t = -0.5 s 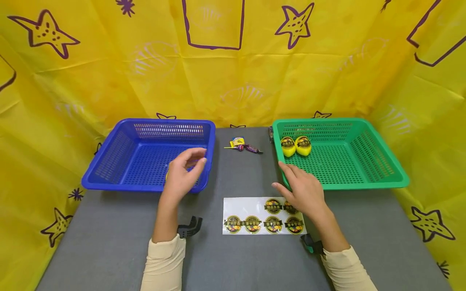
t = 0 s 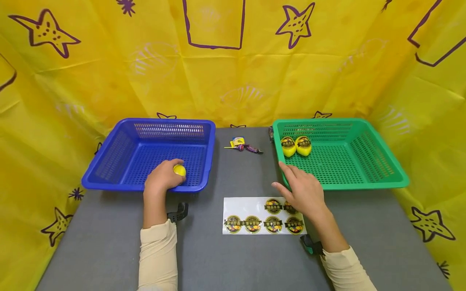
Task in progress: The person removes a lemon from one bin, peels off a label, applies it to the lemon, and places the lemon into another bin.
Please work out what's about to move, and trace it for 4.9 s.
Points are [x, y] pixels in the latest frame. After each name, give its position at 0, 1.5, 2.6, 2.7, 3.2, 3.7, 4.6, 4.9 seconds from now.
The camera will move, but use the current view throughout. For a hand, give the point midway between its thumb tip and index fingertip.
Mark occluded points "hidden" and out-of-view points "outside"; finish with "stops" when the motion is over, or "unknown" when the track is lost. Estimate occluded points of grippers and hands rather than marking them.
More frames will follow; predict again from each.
yellow lemon: [178, 172] [246, 177] [242, 179] stops
round black and gold sticker label: [273, 206] [273, 206] [273, 206] [273, 206] [273, 206] [273, 206] [275, 205] [260, 186]
left hand: [179, 170] [249, 176] [242, 177] [242, 177] [262, 192] [273, 208] [274, 206] [258, 183]
right hand: [275, 176] [276, 176] [281, 179] [284, 180] [288, 206] [286, 214] stops

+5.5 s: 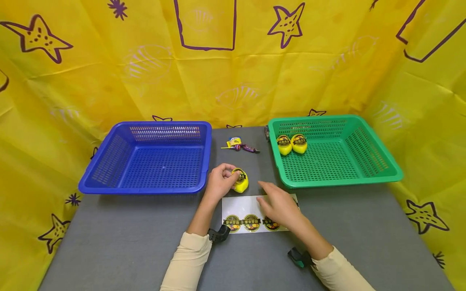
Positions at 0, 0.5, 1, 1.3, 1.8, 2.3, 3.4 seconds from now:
right hand: [256, 192] [240, 170] [236, 172] [237, 172] [238, 172] [242, 171] [242, 181]

